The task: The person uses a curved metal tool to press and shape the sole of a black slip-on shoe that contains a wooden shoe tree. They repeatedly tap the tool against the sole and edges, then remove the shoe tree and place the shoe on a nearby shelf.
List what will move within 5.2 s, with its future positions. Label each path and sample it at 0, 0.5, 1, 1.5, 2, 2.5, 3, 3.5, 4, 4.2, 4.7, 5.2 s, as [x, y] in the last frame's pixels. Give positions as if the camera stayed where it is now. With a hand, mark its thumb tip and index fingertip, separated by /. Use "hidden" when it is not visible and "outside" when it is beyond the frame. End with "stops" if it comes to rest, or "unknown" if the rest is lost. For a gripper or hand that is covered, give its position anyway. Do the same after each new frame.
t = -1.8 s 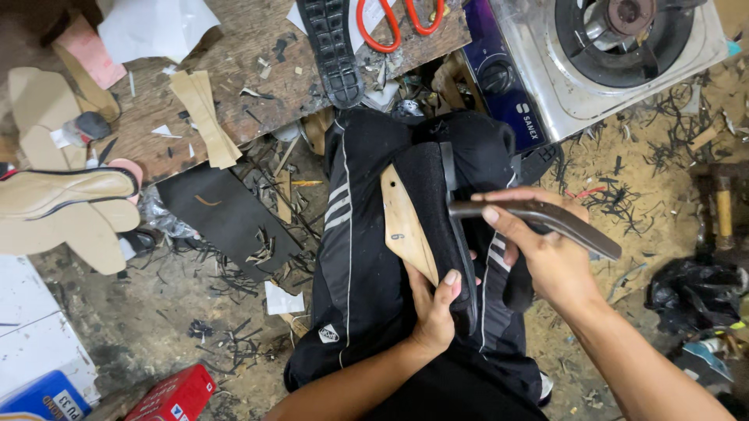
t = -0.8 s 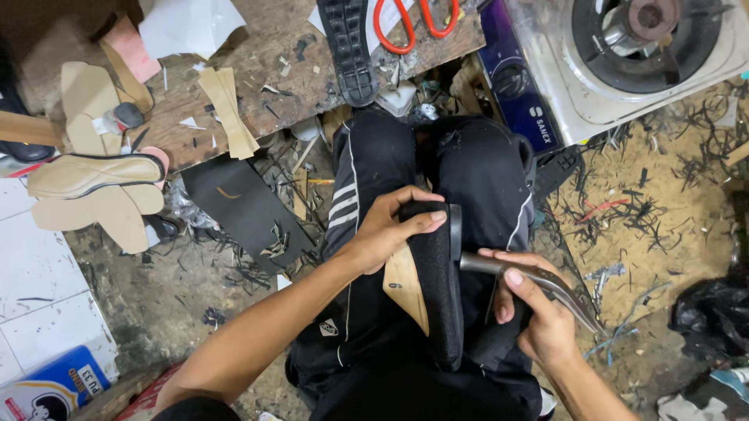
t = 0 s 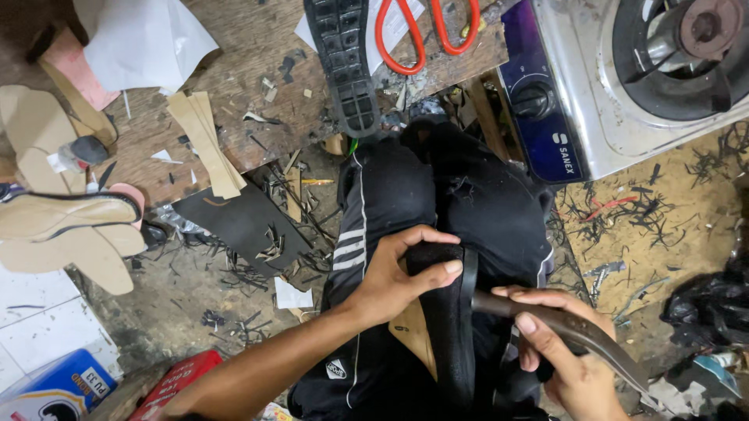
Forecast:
black slip-on shoe on a wooden last: [445, 318] [451, 321] [448, 307] [457, 261] [462, 263] [463, 282] [461, 286] [427, 239] [440, 216] [441, 220] [448, 232] [450, 230]
curved metal cobbler's hammer with black handle: [559, 324] [568, 317] [579, 248] [573, 264] [606, 306] [616, 310] [610, 248] [542, 308] [554, 311] [550, 317] [556, 293] [545, 275]
left hand: [455, 269]/[458, 247] [462, 276]/[464, 251] [451, 253]/[456, 234] [441, 247]/[451, 226] [462, 257]/[470, 245] [467, 281]/[473, 270] [461, 293]/[465, 286] [409, 256]/[412, 234] [435, 251]/[429, 236] [438, 257]/[429, 243] [447, 270]/[435, 255] [446, 270]/[436, 255]
right hand: [524, 318]/[514, 299] [531, 308]/[523, 287] [527, 262]/[515, 247] [570, 272]/[549, 243] [553, 298]/[548, 266] [553, 302]/[544, 268] [567, 272]/[547, 247] [525, 308]/[503, 292] [511, 309]/[504, 293] [510, 306]/[504, 292] [500, 295]/[494, 280] [508, 261]/[503, 249]

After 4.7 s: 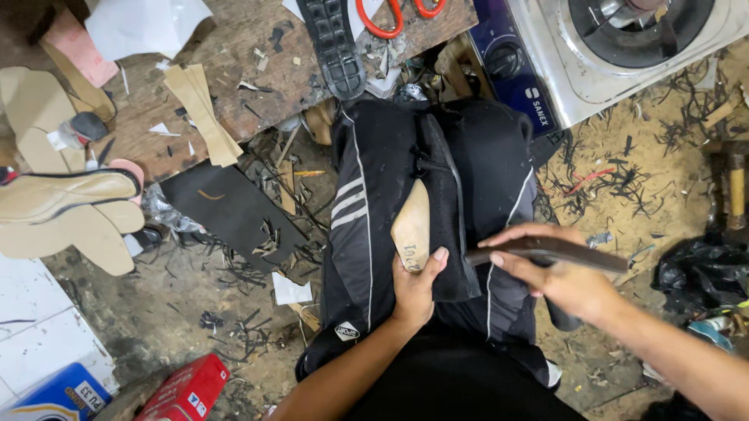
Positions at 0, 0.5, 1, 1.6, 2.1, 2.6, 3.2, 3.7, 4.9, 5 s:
black slip-on shoe on a wooden last: [440, 213] [441, 211] [446, 215] [453, 218] [444, 201] [432, 212] [419, 175] [425, 141] [420, 145] [418, 146]
curved metal cobbler's hammer with black handle: [548, 251] [535, 235] [541, 202] [547, 180] [540, 133] [535, 175] [592, 164] [556, 204] [523, 163] [499, 180]
left hand: [442, 250]/[429, 237] [441, 250]/[431, 237] [446, 256]/[436, 240] [453, 257]/[443, 241] [445, 235]/[433, 217] [428, 251]/[424, 222] [351, 194]/[349, 150] [369, 127]/[341, 95] [387, 135]/[354, 108] [395, 134]/[361, 104]
right hand: [495, 261]/[488, 248] [499, 226]/[493, 217] [506, 198]/[498, 192] [502, 179]/[496, 169] [486, 157]/[479, 146] [501, 174]/[492, 159] [559, 161]/[549, 145] [510, 181]/[514, 164] [457, 171]/[453, 151] [436, 177]/[431, 154]

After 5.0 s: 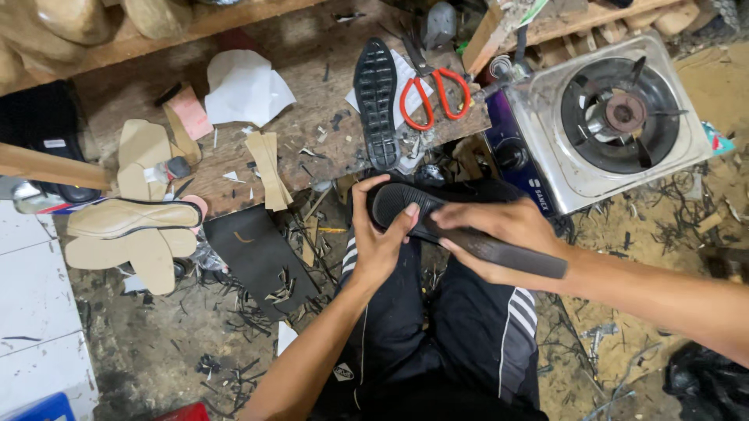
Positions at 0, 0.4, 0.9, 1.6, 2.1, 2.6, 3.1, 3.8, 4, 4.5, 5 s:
black slip-on shoe on a wooden last: [433, 218] [433, 201] [435, 188] [431, 188] [429, 193] [429, 205] [429, 199] [445, 199] [452, 198] [459, 197] [458, 197]
curved metal cobbler's hammer with black handle: [503, 251] [485, 190] [527, 276] [592, 295] [490, 226] [576, 271] [559, 261] [736, 276] [517, 268] [443, 231] [464, 238]
left hand: [414, 205]/[388, 177] [403, 183]/[381, 159] [384, 171]/[360, 149] [380, 173]/[358, 150] [382, 180]/[361, 156] [378, 190]/[358, 164] [376, 189]/[355, 165] [411, 219]/[379, 161] [419, 216]/[387, 160] stops
right hand: [448, 243]/[445, 223] [440, 205]/[453, 195] [486, 260]/[480, 242] [534, 286]/[516, 274] [469, 252]/[470, 240] [527, 289]/[520, 282] [529, 268]/[522, 274] [641, 324]/[606, 283] [476, 263]/[465, 233] [439, 261]/[439, 236] [449, 253]/[457, 234]

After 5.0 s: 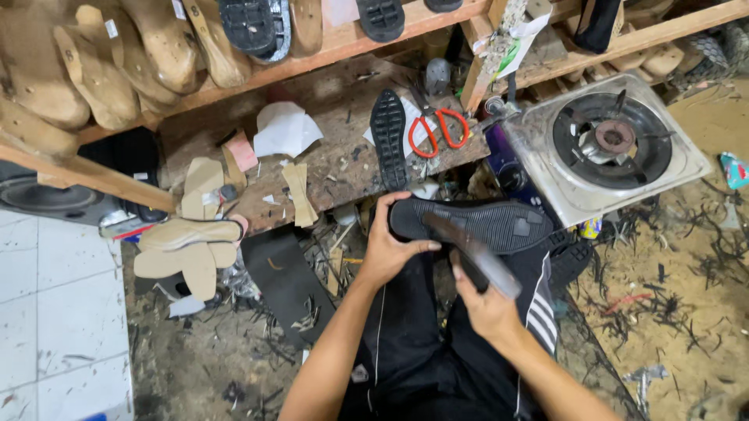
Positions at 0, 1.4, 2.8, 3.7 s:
black slip-on shoe on a wooden last: [470, 225] [462, 246] [502, 248] [522, 252]
curved metal cobbler's hammer with black handle: [475, 257] [504, 415] stops
left hand: [438, 245]/[407, 195] [385, 201]/[425, 208] [477, 285]/[453, 223] [393, 243]/[405, 216]
right hand: [462, 274]/[470, 257] [486, 289]/[518, 238] [509, 266]/[555, 225] [628, 272]/[604, 230]

